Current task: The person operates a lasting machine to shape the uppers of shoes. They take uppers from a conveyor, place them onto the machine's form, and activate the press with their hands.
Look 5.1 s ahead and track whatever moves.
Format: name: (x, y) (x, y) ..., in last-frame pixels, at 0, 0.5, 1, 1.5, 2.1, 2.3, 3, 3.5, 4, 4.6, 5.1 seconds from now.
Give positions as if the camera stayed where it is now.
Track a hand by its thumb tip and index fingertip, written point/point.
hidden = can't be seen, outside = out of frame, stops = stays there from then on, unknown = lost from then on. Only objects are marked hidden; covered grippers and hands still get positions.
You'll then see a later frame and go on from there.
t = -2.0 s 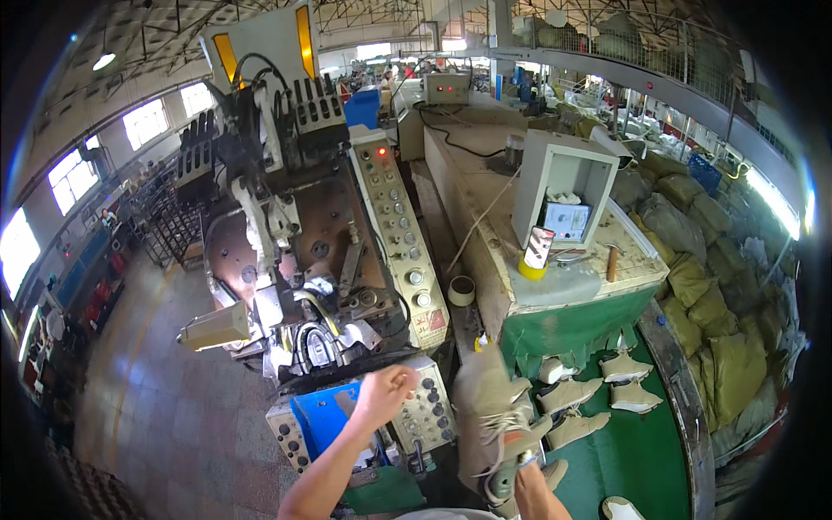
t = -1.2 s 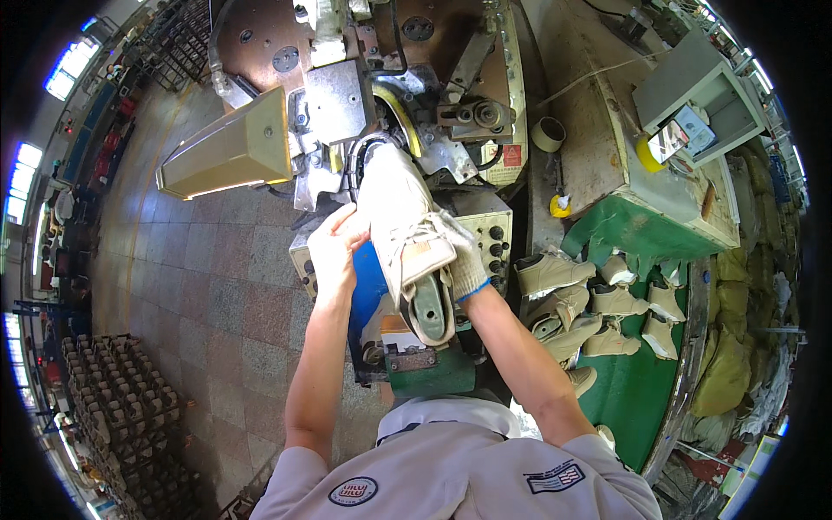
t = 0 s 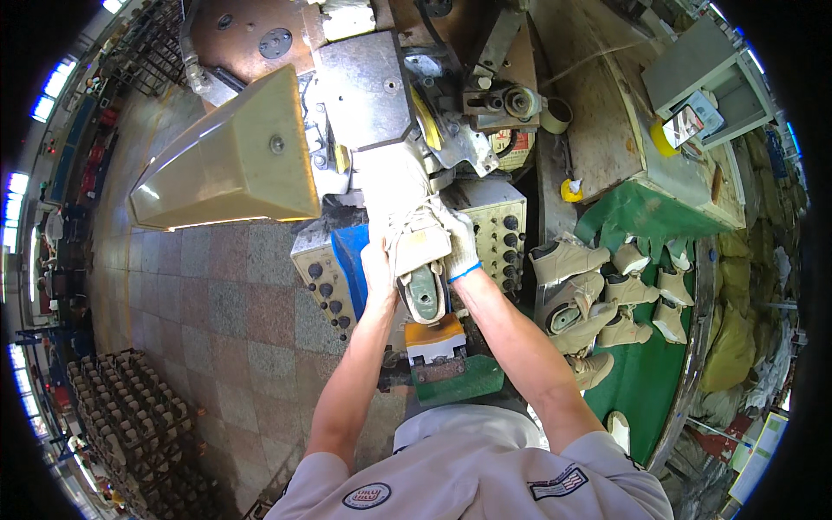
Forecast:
beige lace-up shoe on a last: hidden hidden (401, 315) (467, 401) (623, 406) (614, 411) hidden hidden hidden hidden hidden
beige lace-up shoe on a last: (624, 331) (624, 331) (624, 331) (624, 331) (624, 331) (624, 331) (637, 320) (466, 296) (405, 231) stops
left hand: (380, 231)/(400, 230) (392, 295)/(382, 286) (404, 349)/(389, 326) (410, 412)/(429, 366) (575, 368)/(569, 356) (551, 373)/(546, 363) (580, 321)/(575, 308) (416, 253)/(414, 246) (359, 211)/(347, 195) (372, 229)/(398, 226) (380, 230)/(396, 224)
right hand: (432, 205)/(421, 204) (510, 223)/(483, 217) (568, 282)/(550, 275) (530, 343)/(481, 314) (635, 368)/(625, 371) (621, 357)/(616, 368) (650, 324)/(638, 310) (495, 272)/(480, 258) (429, 202)/(420, 194) (429, 196)/(419, 201) (428, 195)/(418, 204)

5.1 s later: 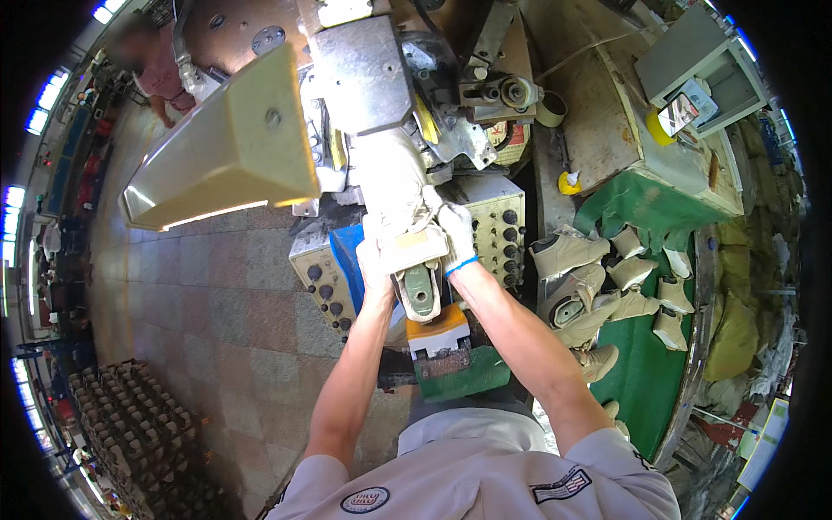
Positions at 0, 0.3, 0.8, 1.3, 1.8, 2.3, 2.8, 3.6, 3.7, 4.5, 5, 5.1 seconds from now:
beige lace-up shoe on a last: hidden hidden (395, 315) (414, 344) (576, 381) (612, 405) stops
beige lace-up shoe on a last: (403, 224) (401, 313) stops
beige shoe with white insole: (568, 251) (568, 251) (568, 251) (568, 251) (568, 251) (576, 251) (551, 244) (574, 322) (586, 330) (241, 484) (223, 452) (224, 433)
beige lace-up shoe with orange label: (594, 363) (594, 363) (594, 363) (594, 363) (569, 361) (550, 359) (581, 371) (585, 329) (606, 324) (308, 379) (261, 361) (256, 352)
beige lace-up shoe with orange label: (571, 294) (571, 294) (571, 294) (571, 294) (571, 294) (571, 294) (571, 294) (595, 287) (610, 286) (238, 411) (215, 375) (211, 350)
beige lace-up shoe on a last: (588, 320) (588, 320) (588, 320) (588, 320) (588, 320) (588, 320) (588, 320) (589, 308) (599, 313) (336, 460) (291, 426) (282, 417)
left hand: (379, 226)/(396, 220) (406, 307)/(389, 289) (402, 326)/(390, 315) (443, 422)/(396, 401) (612, 357)/(602, 355) (580, 260)/(582, 226) (573, 230)/(561, 231) (574, 280)/(581, 292) (582, 283)/(588, 296) (195, 447)/(218, 433) (189, 390)/(216, 389) (189, 382)/(211, 371)
right hand: (427, 189)/(417, 199) (541, 241)/(517, 228) (583, 326)/(582, 319) (467, 424)/(461, 331) (629, 365)/(616, 358) (561, 370)/(569, 367) (607, 376)/(595, 359) (598, 345)/(594, 335) (609, 350)/(602, 339) (307, 437)/(299, 413) (237, 400)/(250, 375) (224, 392)/(240, 366)

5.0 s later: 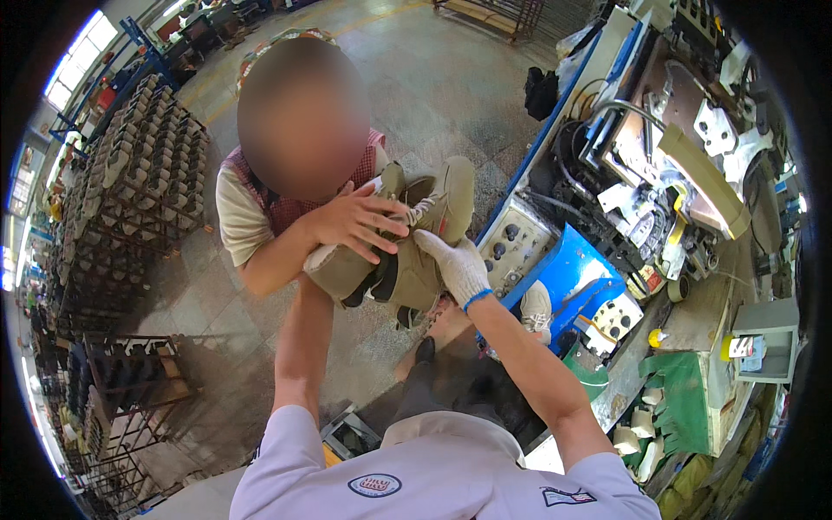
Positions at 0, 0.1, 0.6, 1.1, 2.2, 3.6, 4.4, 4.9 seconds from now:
beige lace-up shoe on a last: (536, 312) (536, 312) (536, 312) (536, 312) (536, 312) hidden hidden (502, 303)
beige lace-up shoe on a last: (614, 457) (614, 457) (614, 457) (614, 457) (614, 468) (638, 258) (639, 260) (637, 270)
beige shoe with white insole: (348, 253) (355, 242) (325, 179) hidden hidden hidden hidden hidden
beige lace-up shoe with orange label: (429, 234) (433, 223) (399, 155) hidden hidden hidden hidden hidden
beige lace-up shoe with orange label: (416, 198) (421, 181) hidden hidden hidden hidden hidden hidden
left hand: (364, 179)/(400, 207) (356, 175)/(393, 193) (379, 319)/(387, 319) (566, 324)/(568, 307) (613, 349)/(606, 342) (600, 250)/(602, 259) (598, 248)/(600, 261) (507, 329)/(496, 324)
right hand: (424, 233)/(432, 232) (421, 216)/(432, 217) (391, 175)/(429, 151) (567, 356)/(561, 347) (610, 475)/(605, 454) (636, 260)/(624, 254) (637, 258)/(622, 259) (645, 386)/(634, 375)

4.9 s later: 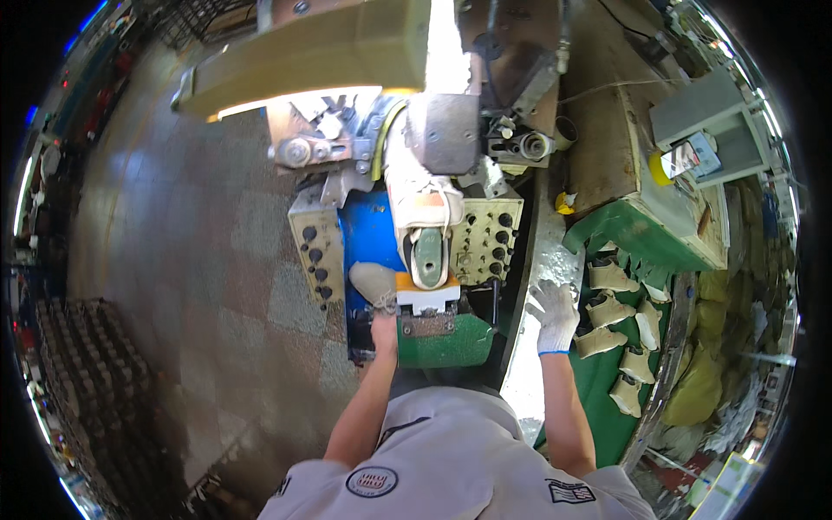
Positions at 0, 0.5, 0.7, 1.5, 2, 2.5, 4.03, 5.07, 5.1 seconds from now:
beige lace-up shoe on a last: (376, 286) (369, 307) (342, 331) (556, 332) (554, 319) stops
beige lace-up shoe on a last: (424, 208) (424, 208) (424, 208) (424, 208) (424, 208) hidden hidden (393, 296) (396, 296)
beige lace-up shoe on a last: (601, 342) (601, 342) (601, 342) (601, 342) (601, 342) (597, 366) (415, 197) stops
left hand: (393, 308)/(386, 307) (382, 329)/(366, 313) (348, 380)/(339, 339) (548, 341)/(537, 316) (520, 361)/(516, 348) (525, 363)/(523, 352) (382, 189)/(402, 190) (403, 323)/(400, 310) (405, 323)/(405, 312)
right hand: (569, 289)/(551, 280) (530, 306)/(522, 289) (439, 381)/(451, 297) (560, 341)/(562, 329) (572, 344)/(570, 353) (593, 367)/(594, 365) (440, 185)/(432, 178) (562, 300)/(548, 291) (561, 307)/(549, 300)

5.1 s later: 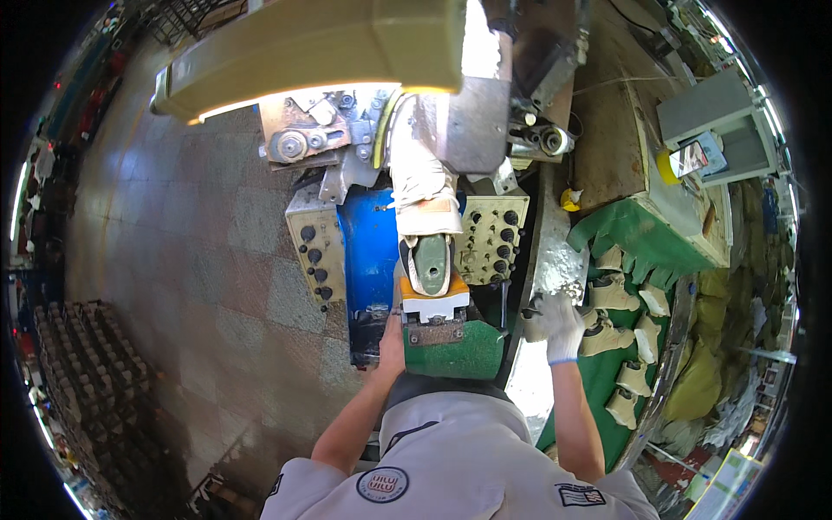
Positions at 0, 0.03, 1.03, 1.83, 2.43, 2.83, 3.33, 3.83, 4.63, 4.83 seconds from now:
beige lace-up shoe on a last: (394, 296) (397, 296) (473, 372) (610, 411) (579, 438) stops
beige lace-up shoe on a last: (621, 408) (621, 408) (621, 408) (621, 408) (619, 416) (627, 411) (596, 343) (463, 227) (432, 192) (432, 188)
left hand: (405, 324)/(402, 311) (407, 325)/(407, 313) (412, 382)/(417, 331) (621, 368)/(611, 370) (554, 361)/(542, 360) (556, 354)/(545, 355) (576, 279)/(573, 280) (393, 199)/(380, 178) (396, 208)/(410, 201) (399, 209)/(414, 203)
right hand: (569, 301)/(555, 291) (568, 308)/(555, 300) (541, 335)/(490, 290) (621, 396)/(618, 367) (612, 403)/(600, 418) (615, 411)/(612, 400) (590, 330)/(577, 311) (479, 212)/(463, 193) (456, 182)/(443, 173) (455, 182)/(439, 180)

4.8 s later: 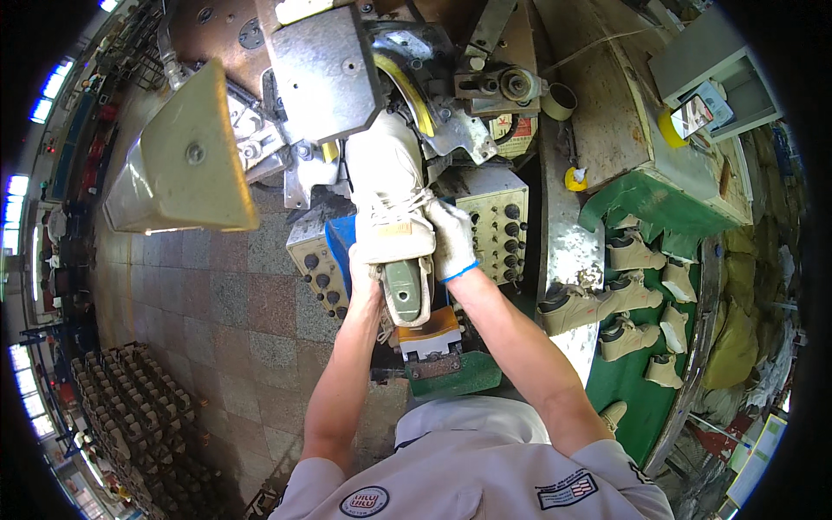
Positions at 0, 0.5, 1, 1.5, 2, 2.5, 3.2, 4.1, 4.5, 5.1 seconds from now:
beige lace-up shoe on a last: (378, 207) (378, 207) (378, 207) (378, 330) (491, 431) (616, 393) (610, 407) stops
beige lace-up shoe on a last: (394, 218) (397, 220) (395, 237) (395, 237) (395, 237) (395, 237) (395, 237) (395, 237) hidden hidden
beige lace-up shoe on a last: (628, 338) (628, 338) (628, 338) (628, 338) (628, 338) (628, 338) (622, 344) (410, 239) (393, 221) (400, 225)
left hand: (380, 234)/(395, 223) (376, 233)/(395, 225) (374, 307)/(358, 303) (407, 331)/(389, 325) (422, 376)/(430, 354) (637, 337)/(626, 342) (585, 339)/(575, 339) (355, 209)/(345, 194) (365, 220)/(383, 212) (369, 225)/(387, 217)
right hand: (431, 195)/(415, 195) (429, 195)/(414, 201) (520, 228)/(495, 221) (556, 290)/(543, 278) (531, 341)/(478, 313) (637, 362)/(626, 349) (629, 352)/(624, 343) (447, 209)/(432, 197) (424, 192)/(410, 188) (426, 189)/(411, 199)

